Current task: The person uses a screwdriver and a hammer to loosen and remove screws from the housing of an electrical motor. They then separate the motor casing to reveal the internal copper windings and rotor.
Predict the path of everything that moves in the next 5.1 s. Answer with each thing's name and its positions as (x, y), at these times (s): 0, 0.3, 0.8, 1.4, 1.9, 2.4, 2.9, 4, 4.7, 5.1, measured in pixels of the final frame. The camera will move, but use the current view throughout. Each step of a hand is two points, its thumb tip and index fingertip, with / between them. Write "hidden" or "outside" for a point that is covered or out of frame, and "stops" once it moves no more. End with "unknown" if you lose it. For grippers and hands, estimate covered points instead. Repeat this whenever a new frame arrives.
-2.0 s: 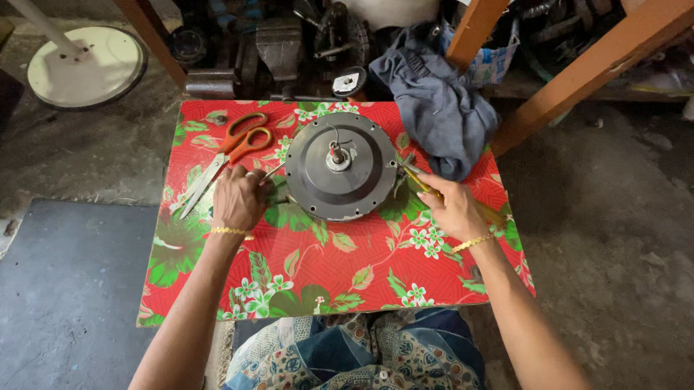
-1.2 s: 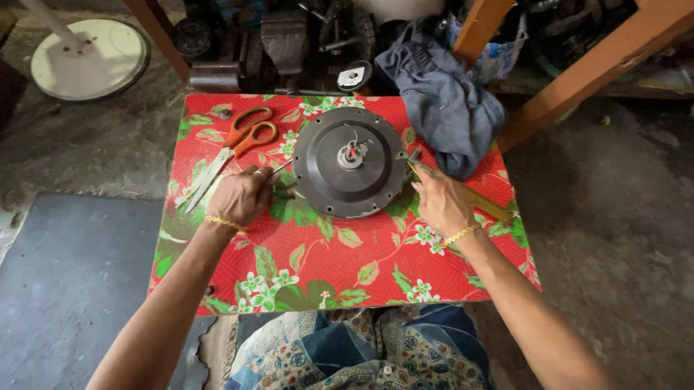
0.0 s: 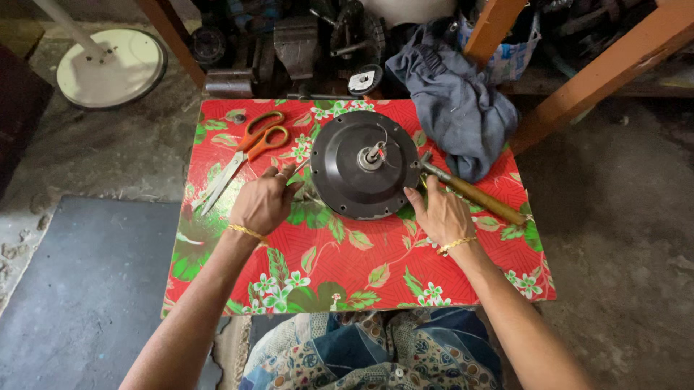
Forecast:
round dark grey electric motor: (364, 165) (368, 167) (365, 165) (363, 166) (363, 166) (363, 165) (365, 169) (374, 186) stops
green-handled screwdriver: (284, 181) (282, 166) (281, 175) (280, 179) (279, 180) (277, 178) (278, 178) (289, 184) (286, 191) (289, 192)
yellow-handled screwdriver: (430, 195) (433, 189) (436, 183) (436, 182) (435, 184) (429, 182) (435, 182) (438, 193) (445, 195) (448, 186)
left hand: (298, 187)/(293, 169) (292, 171)/(284, 172) (294, 171)/(280, 179) (293, 174)/(280, 188) (295, 175)/(281, 186) (301, 185)/(281, 182) (301, 182)/(278, 188) (313, 196)/(291, 183) (303, 192)/(286, 193) (308, 196)/(287, 197)
right hand: (408, 189)/(432, 186) (412, 188)/(435, 184) (434, 187)/(435, 171) (416, 175)/(426, 184) (423, 177)/(437, 172) (415, 183)/(429, 178) (423, 176)/(434, 182) (421, 207)/(444, 189) (436, 193)/(440, 192) (430, 177)/(444, 191)

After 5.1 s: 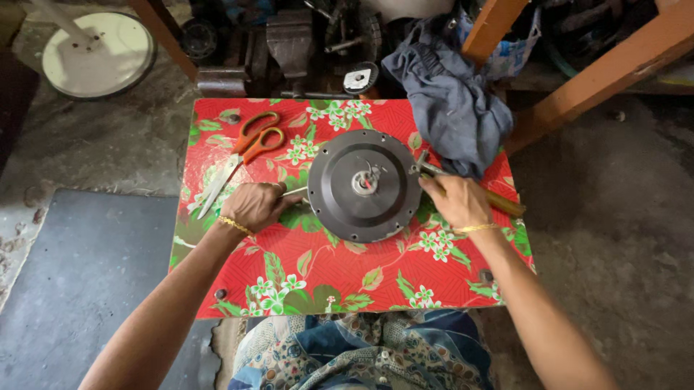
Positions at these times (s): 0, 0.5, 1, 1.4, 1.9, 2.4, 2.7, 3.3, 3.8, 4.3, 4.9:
round dark grey electric motor: (364, 185) (360, 186) (361, 178) (360, 175) (360, 176) (359, 175) (359, 174) (357, 167) (360, 165) (361, 165) (356, 157)
green-handled screwdriver: (278, 196) (281, 186) (274, 205) (276, 200) (275, 192) (274, 190) (274, 190) (275, 191) (278, 203) (275, 187) (271, 178)
yellow-handled screwdriver: (439, 190) (440, 212) (438, 158) (449, 190) (453, 190) (454, 193) (450, 200) (434, 205) (431, 188) (448, 213) (446, 181)
left hand: (298, 200)/(276, 201) (296, 182)/(279, 190) (290, 205)/(268, 210) (292, 201)/(276, 205) (291, 192)/(274, 194) (289, 188)/(273, 195) (291, 183)/(270, 196) (290, 181)/(270, 199) (292, 197)/(275, 208) (281, 189)/(282, 184) (280, 176)/(281, 172)
right hand: (422, 181)/(436, 194) (432, 214)/(441, 226) (424, 150)/(444, 162) (443, 192)/(457, 204) (448, 194)/(462, 196) (449, 197)/(460, 197) (446, 199)/(458, 205) (432, 207)/(441, 220) (423, 182)/(430, 185) (442, 217)/(452, 215) (437, 182)/(451, 187)

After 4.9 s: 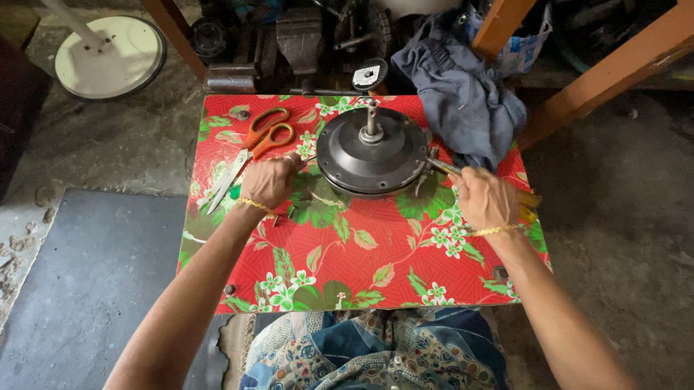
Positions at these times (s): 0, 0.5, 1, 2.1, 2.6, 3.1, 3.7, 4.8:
green-handled screwdriver: (286, 171) (288, 173) (292, 173) (293, 190) (288, 179) (287, 175) (290, 176) (286, 171)
yellow-handled screwdriver: (463, 175) (460, 175) (453, 178) (459, 182) (457, 180) (459, 178) (457, 178) (456, 195)
left hand: (296, 169)/(297, 165) (294, 173)/(299, 169) (297, 175)/(297, 174) (299, 194)/(289, 194) (293, 180)/(292, 163) (296, 183)/(279, 169) (308, 173)/(291, 188) (299, 167)/(285, 180)
right hand: (454, 176)/(467, 182) (452, 167)/(466, 178) (447, 174)/(450, 178) (447, 169)/(452, 176) (446, 169)/(449, 173) (445, 168)/(452, 178) (442, 167)/(453, 180) (439, 185)/(458, 202)

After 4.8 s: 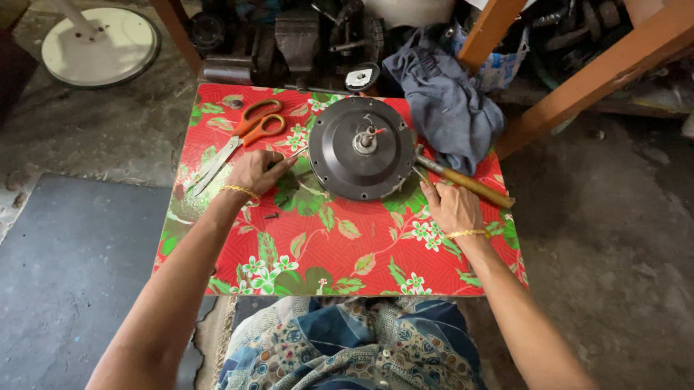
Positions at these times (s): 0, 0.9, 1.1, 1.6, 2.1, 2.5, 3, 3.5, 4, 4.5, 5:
yellow-handled screwdriver: (438, 193) (449, 189) (446, 191) (443, 191) (445, 195) (437, 209) (461, 201) (443, 193) (418, 189) stops
left hand: (293, 160)/(278, 173) (298, 161)/(283, 175) (300, 161)/(284, 174) (300, 163)/(284, 175) (300, 160)/(286, 173) (298, 150)/(282, 166) (287, 145)/(279, 163) (288, 146)/(272, 141) (328, 145)/(308, 129) (360, 167)/(314, 128) (333, 160)/(315, 132)
right hand: (423, 183)/(440, 200) (429, 173)/(436, 179) (425, 168)/(431, 176) (412, 177)/(430, 177) (424, 175)/(431, 178) (417, 204)/(419, 199) (433, 175)/(441, 180) (428, 166)/(438, 171) (409, 122)/(409, 115) (402, 124)/(411, 129) (396, 125)/(415, 134)

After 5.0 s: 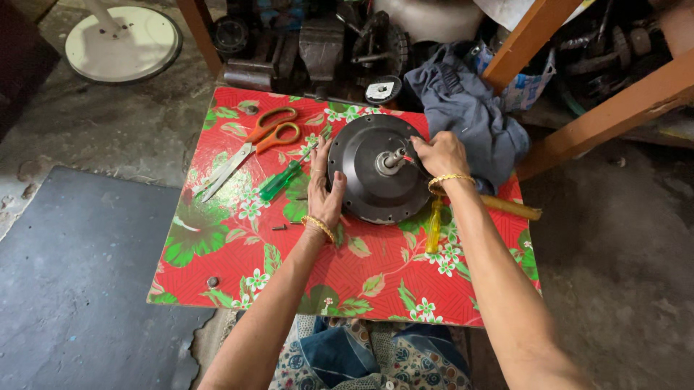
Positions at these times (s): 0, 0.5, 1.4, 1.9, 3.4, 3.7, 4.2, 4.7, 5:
round dark grey electric motor: (381, 168) (378, 172) (380, 170) (384, 171) (389, 169) (395, 168) (385, 160) (388, 153) (385, 153)
yellow-handled screwdriver: (436, 213) (436, 213) (436, 213) (436, 213) (437, 205) (438, 214) (437, 217) (450, 212) (471, 215)
left hand: (345, 173)/(329, 142) (342, 173)/(327, 144) (369, 144)/(321, 155) (378, 139)/(351, 153) (367, 199)/(334, 188) (413, 235)/(341, 182) (389, 203)/(335, 145) (379, 193)/(336, 137) (376, 193)/(332, 137)
right hand: (411, 140)/(431, 151) (408, 142)/(436, 150) (404, 157)/(409, 152) (397, 149)/(415, 141) (434, 202)/(447, 177) (438, 207)/(451, 183) (431, 213)/(446, 186) (437, 211)/(445, 190) (471, 220)/(473, 206)

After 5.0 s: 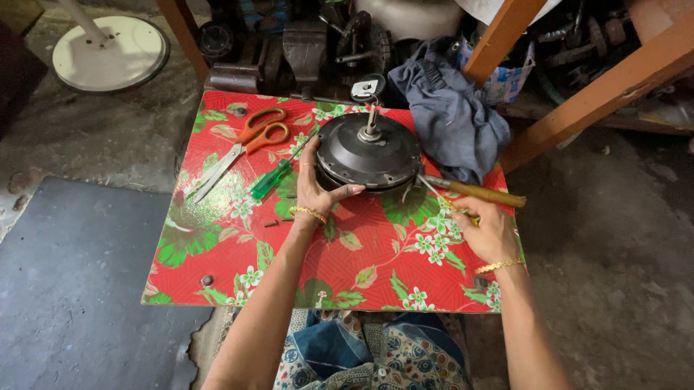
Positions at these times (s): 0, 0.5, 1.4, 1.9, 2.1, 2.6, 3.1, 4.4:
round dark grey electric motor: (368, 152) (366, 152) (369, 153) (362, 156) (360, 151) (362, 155) (360, 145) (377, 137)
yellow-handled screwdriver: (454, 209) (450, 198) (435, 213) (437, 209) (417, 217) (425, 214) (404, 215) (433, 206)
left hand: (361, 191)/(315, 139) (361, 191)/(314, 140) (369, 193)/(316, 140) (372, 191)/(311, 151) (375, 193)/(311, 155) (377, 197)/(310, 147) (376, 191)/(311, 152) (403, 166)/(373, 98)
right hand: (454, 214)/(456, 200) (447, 198)/(447, 193) (429, 207)/(427, 205) (432, 205)/(435, 205) (420, 215)/(421, 211) (425, 212)/(429, 214) (404, 213)/(405, 219) (426, 203)/(433, 204)

